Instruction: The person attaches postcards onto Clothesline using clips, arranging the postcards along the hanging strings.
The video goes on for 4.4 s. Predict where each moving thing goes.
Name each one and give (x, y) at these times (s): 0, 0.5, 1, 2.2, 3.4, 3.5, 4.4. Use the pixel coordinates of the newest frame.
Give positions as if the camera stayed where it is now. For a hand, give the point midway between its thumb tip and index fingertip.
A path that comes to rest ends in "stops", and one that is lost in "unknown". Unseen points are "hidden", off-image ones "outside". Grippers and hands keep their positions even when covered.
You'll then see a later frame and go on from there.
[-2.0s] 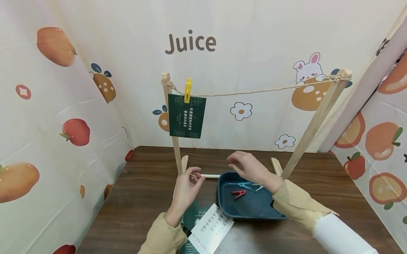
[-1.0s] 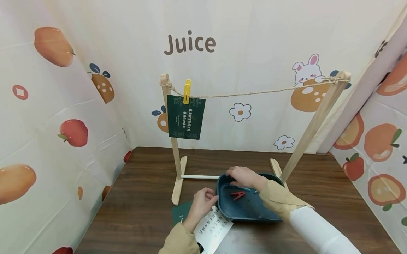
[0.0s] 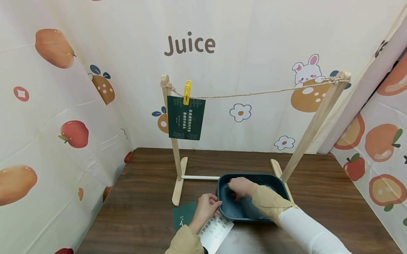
red clothespin: hidden hidden hidden (233, 186) (238, 175) (238, 175) (243, 182)
left hand: (220, 204) (220, 204) (220, 204) (206, 204) (208, 220) stops
right hand: (233, 198) (234, 200) (232, 201) (231, 191) (234, 180) (235, 180) (242, 181)

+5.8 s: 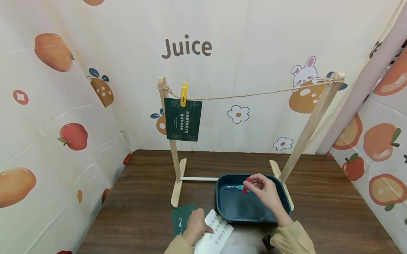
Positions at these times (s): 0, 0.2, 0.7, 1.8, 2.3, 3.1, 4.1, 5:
red clothespin: (246, 185) (247, 184) (248, 181) (248, 168) (245, 157) (241, 137) (236, 117) (229, 102)
white postcard: (214, 234) (212, 234) (208, 234) (212, 229) (216, 212) (217, 195) (218, 175) (219, 159)
left hand: (209, 229) (206, 227) (202, 227) (204, 220) (206, 206) (207, 189) (207, 170) (207, 155)
right hand: (248, 183) (248, 183) (251, 179) (252, 168) (249, 156) (244, 135) (239, 115) (230, 98)

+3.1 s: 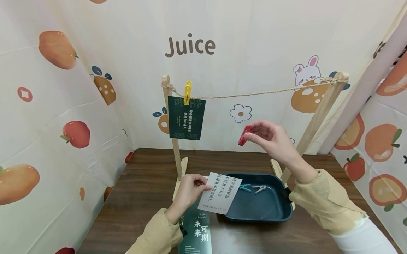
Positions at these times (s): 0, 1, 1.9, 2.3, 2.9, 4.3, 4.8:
red clothespin: (244, 135) (240, 116) (233, 100) (232, 94) (230, 87) stops
white postcard: (219, 193) (220, 173) (222, 158) (223, 150) (224, 140) (225, 123) (225, 123)
left hand: (209, 188) (209, 169) (210, 153) (211, 146) (211, 136) (212, 120) (212, 119)
right hand: (248, 133) (243, 113) (234, 97) (233, 89) (231, 82) (228, 77) (227, 79)

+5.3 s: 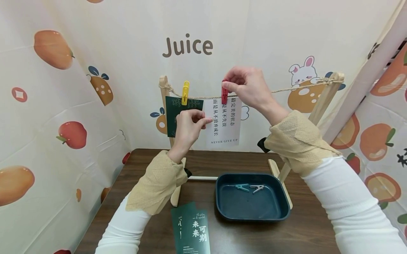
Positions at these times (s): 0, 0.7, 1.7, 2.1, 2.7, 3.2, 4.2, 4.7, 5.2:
left hand: (210, 119) (209, 120) (207, 118) (204, 118) (204, 128) (205, 142) (210, 170) (212, 182) (214, 194)
right hand: (224, 84) (222, 87) (223, 89) (222, 92) (228, 93) (242, 93) (239, 138) (237, 155) (239, 167)

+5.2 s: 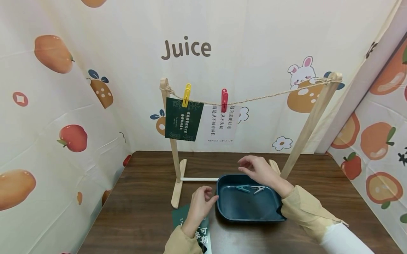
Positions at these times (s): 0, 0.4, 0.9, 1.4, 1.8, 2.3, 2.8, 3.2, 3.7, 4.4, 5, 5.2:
left hand: (215, 195) (217, 202) (218, 205) (219, 207) stops
right hand: (239, 168) (240, 177) (241, 183) (244, 187) (246, 190) (249, 193) (249, 195) (250, 196) (250, 195) (251, 191) (249, 185) (249, 185)

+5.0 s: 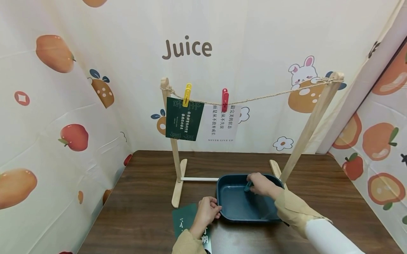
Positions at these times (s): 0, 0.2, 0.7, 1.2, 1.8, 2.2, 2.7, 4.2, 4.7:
teal clothespin: (248, 186) (248, 186) (248, 187) (249, 187) (249, 187) (250, 190) (252, 192) (252, 197) (252, 197)
left hand: (220, 208) (220, 208) (217, 206) (203, 211) (192, 220) (188, 223) (183, 225) (178, 223) (186, 224)
right hand: (250, 186) (249, 185) (249, 186) (251, 187) (253, 187) (255, 190) (257, 192) (257, 196) (257, 196)

